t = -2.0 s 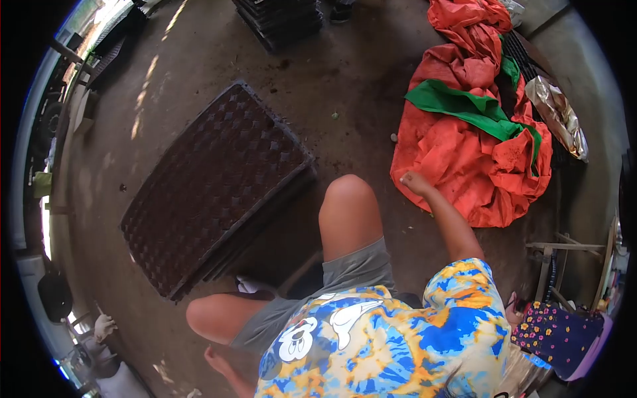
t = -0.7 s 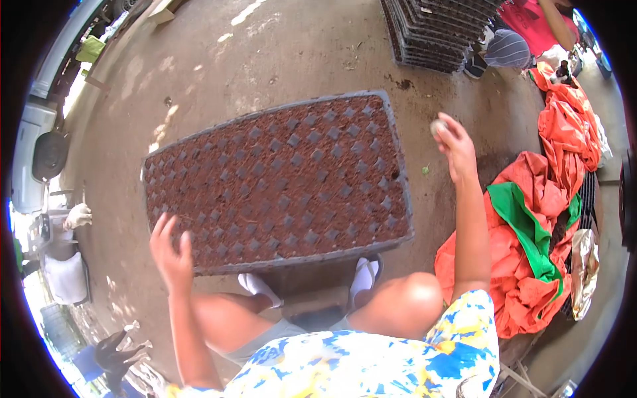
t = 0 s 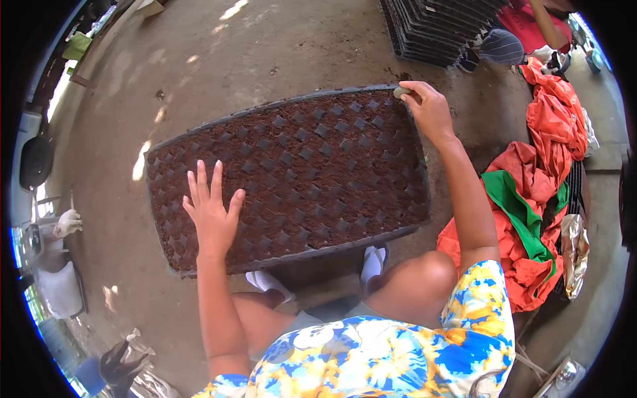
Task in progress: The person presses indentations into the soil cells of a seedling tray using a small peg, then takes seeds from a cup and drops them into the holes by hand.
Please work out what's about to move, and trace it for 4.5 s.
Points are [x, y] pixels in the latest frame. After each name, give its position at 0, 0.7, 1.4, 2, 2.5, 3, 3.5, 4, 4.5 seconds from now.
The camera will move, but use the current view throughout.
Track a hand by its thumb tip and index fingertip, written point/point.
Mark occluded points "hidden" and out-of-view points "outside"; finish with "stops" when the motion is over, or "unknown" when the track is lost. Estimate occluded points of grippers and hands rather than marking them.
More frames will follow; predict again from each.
small grey peg: [401, 93] [408, 126] [414, 165] [424, 201] [421, 223] [404, 205] [397, 171] [382, 134] [376, 101]
right hand: [403, 97]/[401, 86] [407, 124]/[405, 116] [417, 167]/[416, 158] [422, 198]/[422, 189] [422, 223]/[421, 214] [408, 202]/[409, 193] [402, 166]/[403, 159] [389, 131]/[388, 123] [378, 97]/[376, 89]

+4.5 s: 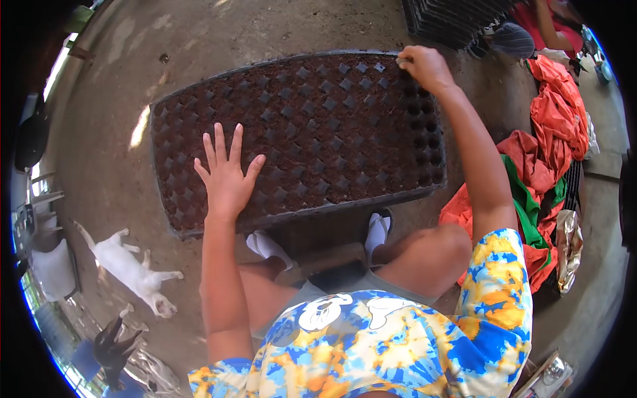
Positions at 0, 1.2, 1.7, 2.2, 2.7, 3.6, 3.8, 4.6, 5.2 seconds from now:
small grey peg: [402, 63] [400, 109] [405, 144] [416, 183] [395, 180] [396, 131] [387, 150] [379, 82] [362, 54]
right hand: [401, 62]/[400, 54] [405, 114]/[402, 105] [410, 150]/[408, 143] [417, 185]/[415, 176] [397, 184]/[397, 178] [399, 140]/[397, 129] [394, 154]/[391, 146] [379, 83]/[377, 76] [362, 56]/[360, 50]

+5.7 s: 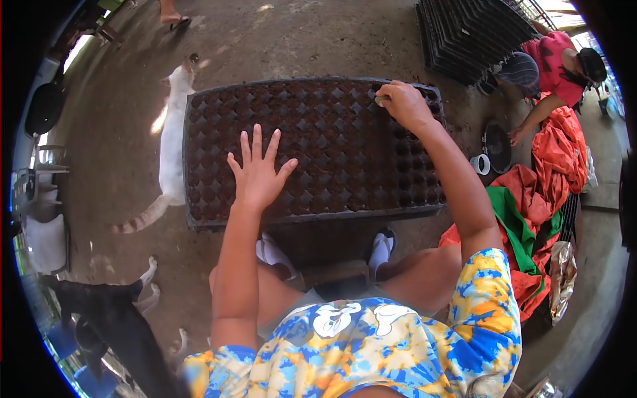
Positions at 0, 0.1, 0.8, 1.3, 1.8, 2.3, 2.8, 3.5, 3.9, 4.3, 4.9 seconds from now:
small grey peg: [381, 99] [385, 108] [385, 149] [390, 183] [386, 202] [373, 200] [354, 200] [347, 151] [348, 120] [344, 101] [363, 85]
right hand: [383, 102]/[381, 96] [386, 111]/[383, 104] [390, 152]/[387, 144] [395, 185]/[394, 180] [390, 207]/[391, 203] [380, 207]/[377, 201] [363, 204]/[355, 194] [352, 154]/[351, 149] [351, 125]/[351, 121] [347, 103]/[345, 98] [364, 86]/[363, 81]

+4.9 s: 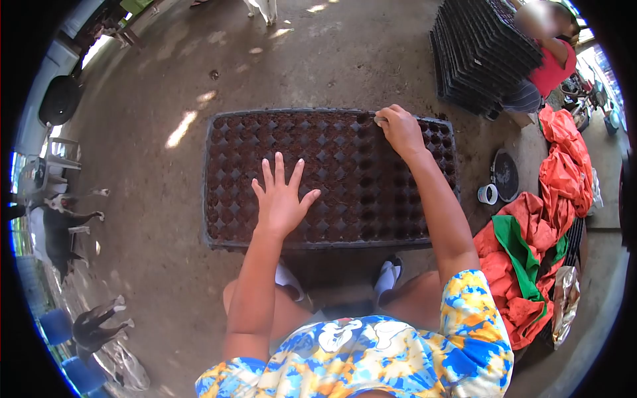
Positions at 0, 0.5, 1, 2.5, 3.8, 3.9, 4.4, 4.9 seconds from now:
small grey peg: [380, 119] [381, 152] [389, 179] [329, 232] [328, 149] [334, 140] [334, 153] [329, 120]
right hand: [382, 121]/[381, 116] [385, 152]/[384, 147] [391, 180]/[388, 176] [339, 238]/[334, 234] [334, 150]/[333, 148] [339, 143]/[336, 140] [338, 151]/[334, 147] [330, 121]/[329, 116]

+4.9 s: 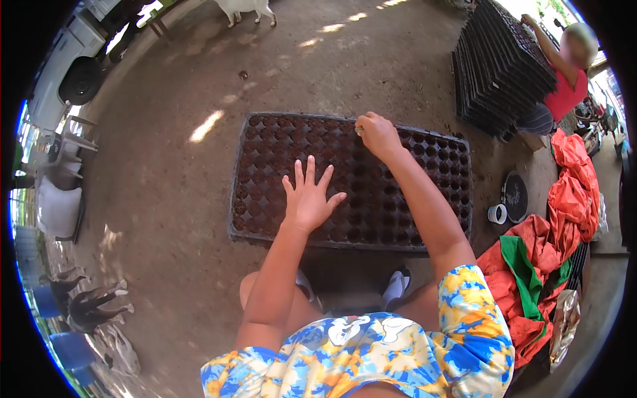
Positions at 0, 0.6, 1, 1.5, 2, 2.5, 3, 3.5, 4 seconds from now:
small grey peg: [359, 129] [372, 142] [374, 155] [371, 188] [374, 211] [369, 221] [332, 218] [336, 184] [341, 158]
right hand: [361, 131]/[359, 126] [376, 142]/[374, 138] [378, 157]/[375, 152] [377, 190]/[375, 186] [377, 213]/[374, 209] [374, 227]/[372, 221] [343, 223]/[341, 222] [342, 188]/[340, 183] [343, 158]/[342, 155]

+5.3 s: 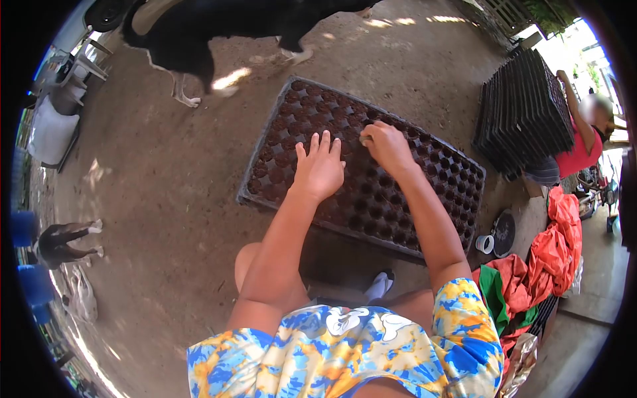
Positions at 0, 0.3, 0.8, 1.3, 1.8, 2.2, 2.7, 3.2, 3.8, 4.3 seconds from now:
small grey peg: [364, 139] [359, 155] [350, 183] [341, 206] [311, 207] [305, 190] [318, 156] [334, 126] [331, 134] [326, 142]
left hand: [340, 163]/[334, 141] [323, 156]/[317, 138] [319, 154]/[313, 138] [319, 154]/[314, 141] [306, 145]/[303, 132] [300, 144]/[295, 130] [299, 146]/[295, 133] [300, 148]/[296, 134] [300, 147]/[297, 139] [300, 147]/[298, 139]
right hand: [367, 140]/[366, 132] [364, 154]/[363, 150] [357, 184]/[352, 178] [346, 215]/[343, 210] [320, 215]/[318, 210] [314, 194]/[310, 189] [326, 157]/[325, 155] [337, 128]/[334, 121] [332, 138]/[332, 131] [331, 143]/[329, 136]

